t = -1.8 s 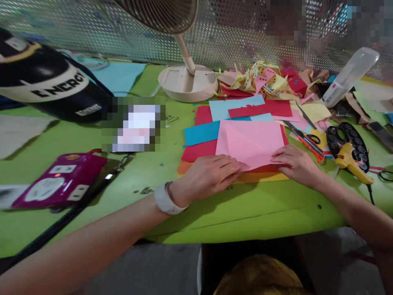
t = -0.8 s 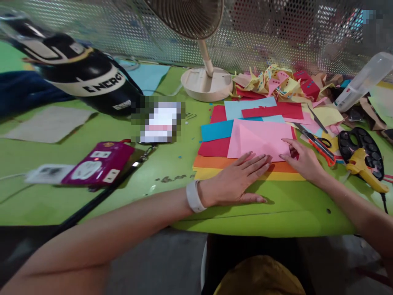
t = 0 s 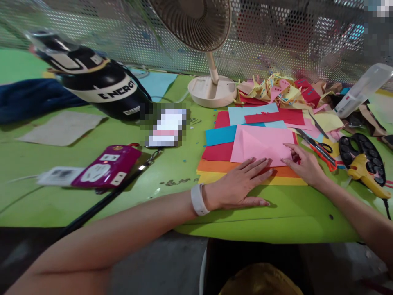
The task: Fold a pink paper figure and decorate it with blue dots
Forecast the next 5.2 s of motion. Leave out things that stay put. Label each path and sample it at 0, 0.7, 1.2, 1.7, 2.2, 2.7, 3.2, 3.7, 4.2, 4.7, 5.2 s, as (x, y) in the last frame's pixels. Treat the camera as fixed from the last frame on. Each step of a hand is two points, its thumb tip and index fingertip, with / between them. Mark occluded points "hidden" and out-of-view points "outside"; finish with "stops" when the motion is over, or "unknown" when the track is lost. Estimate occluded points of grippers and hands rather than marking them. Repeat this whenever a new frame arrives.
pink paper sheet: (266, 146) (265, 146) (266, 147) (267, 146) (267, 148) (268, 150) (271, 143) (271, 144) (269, 148) (275, 147) (271, 142)
orange and black utility knife: (319, 150) (319, 150) (319, 150) (319, 150) (319, 150) (319, 150) (319, 150) (319, 150) (319, 150) (319, 150) (312, 144)
left hand: (267, 207)/(276, 171) (267, 206)/(274, 169) (264, 205)/(271, 167) (264, 204)/(271, 167) (257, 200)/(262, 166) (244, 192)/(249, 168) (292, 167)/(277, 172) (289, 169)/(269, 175) (260, 172)/(237, 177) (256, 146)/(242, 153) (274, 173)/(276, 149)
right hand: (283, 158)/(282, 146) (284, 158)/(283, 145) (279, 167)/(273, 148) (274, 196)/(267, 164) (286, 192)/(280, 162) (287, 188)/(280, 160) (285, 188)/(280, 159) (284, 188)/(279, 159) (286, 186)/(280, 159) (284, 181)/(282, 153) (310, 146)/(312, 143)

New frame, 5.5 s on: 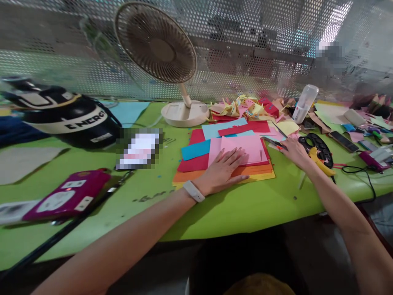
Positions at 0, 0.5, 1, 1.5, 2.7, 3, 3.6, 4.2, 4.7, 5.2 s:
orange and black utility knife: (276, 144) (277, 148) (276, 155) (274, 157) (268, 154) (267, 154) (267, 156) stops
left hand: (247, 177)/(248, 154) (247, 180)/(247, 156) (247, 179)/(246, 157) (247, 178)/(245, 156) (247, 176)/(240, 155) (247, 177)/(241, 156) (247, 177)/(241, 156) (247, 177)/(241, 156) (247, 175)/(241, 156) (245, 174)/(237, 154)
right hand: (281, 149)/(279, 146) (281, 151)/(275, 148) (275, 157)/(267, 153) (275, 159)/(268, 155) (272, 156)/(265, 153) (272, 156)/(265, 154) (273, 158)/(266, 156) (269, 159)/(262, 157) stops

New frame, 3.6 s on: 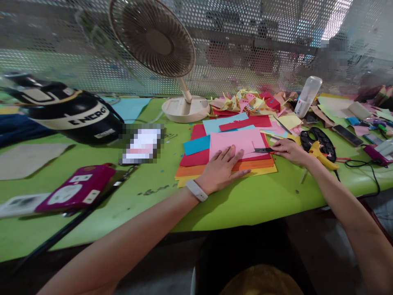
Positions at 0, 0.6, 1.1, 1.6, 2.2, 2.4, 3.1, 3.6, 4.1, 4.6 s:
orange and black utility knife: (269, 150) (267, 151) (264, 151) (265, 150) (264, 152) (262, 152) (262, 151) (257, 154) (253, 154) (249, 156)
left hand: (248, 171)/(242, 151) (249, 171)/(242, 151) (249, 170)/(242, 150) (247, 169)/(238, 148) (246, 172)/(237, 149) (246, 172)/(237, 149) (243, 167)/(237, 148) (243, 172)/(237, 148) (240, 163)/(236, 144) (237, 154)/(237, 142)
right hand: (274, 152)/(267, 150) (271, 153)/(264, 151) (269, 153)/(261, 151) (271, 153)/(263, 151) (269, 155)/(261, 152) (267, 155)/(258, 152) (269, 154)/(262, 152) (265, 157)/(257, 154) (262, 156)/(255, 154) (258, 158)/(251, 156)

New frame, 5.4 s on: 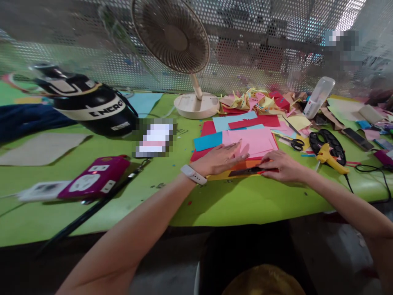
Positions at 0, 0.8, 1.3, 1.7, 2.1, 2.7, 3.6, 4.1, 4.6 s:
pink paper sheet: (249, 143) (251, 141) (249, 141) (250, 137) (253, 131) (242, 131) (247, 137) stops
left hand: (248, 157)/(245, 142) (246, 154)/(243, 141) (248, 159)/(248, 149) (245, 139)/(241, 122) (244, 133)/(246, 138) (236, 139)/(232, 144) (234, 145)/(238, 146) (234, 149)/(240, 147) (240, 152)/(241, 154)
right hand: (262, 170)/(258, 167) (290, 130)/(294, 131) (262, 148)/(265, 143) (264, 134)/(267, 138) (266, 135)/(263, 137) (232, 164)/(234, 146) (270, 148)/(276, 135) (264, 151)/(260, 139) (259, 149)/(259, 152)

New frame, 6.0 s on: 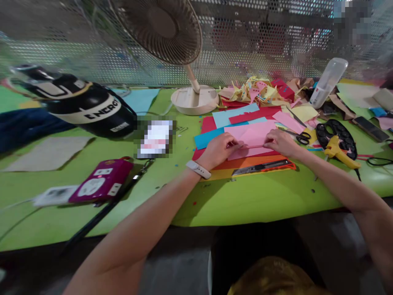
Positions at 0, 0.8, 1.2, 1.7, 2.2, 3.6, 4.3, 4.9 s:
left hand: (246, 144)/(238, 148) (236, 148)/(228, 151) (235, 136)/(235, 132) (263, 170)/(260, 142) (269, 177)/(261, 143) (263, 173)/(260, 145) stops
right hand: (265, 145)/(265, 146) (259, 145)/(261, 146) (259, 145)/(260, 146) (258, 145)/(262, 146) (260, 144)/(264, 146) (278, 143)/(283, 144) (271, 141)/(274, 142) (272, 142)/(277, 144)

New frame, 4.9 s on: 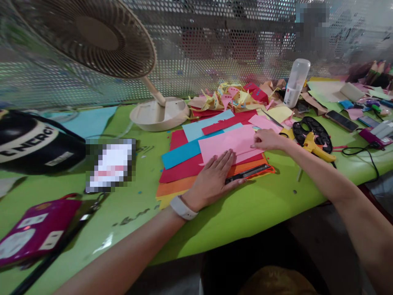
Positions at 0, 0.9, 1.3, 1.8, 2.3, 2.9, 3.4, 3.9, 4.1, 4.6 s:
right hand: (252, 146)/(257, 147) (241, 150)/(245, 148) (239, 150)/(245, 149) (242, 149)/(248, 147) (243, 149)/(251, 147) (247, 148)/(255, 144) (251, 147)/(256, 142) (249, 148)/(252, 147) (238, 151)/(251, 145) (248, 152)/(253, 148)

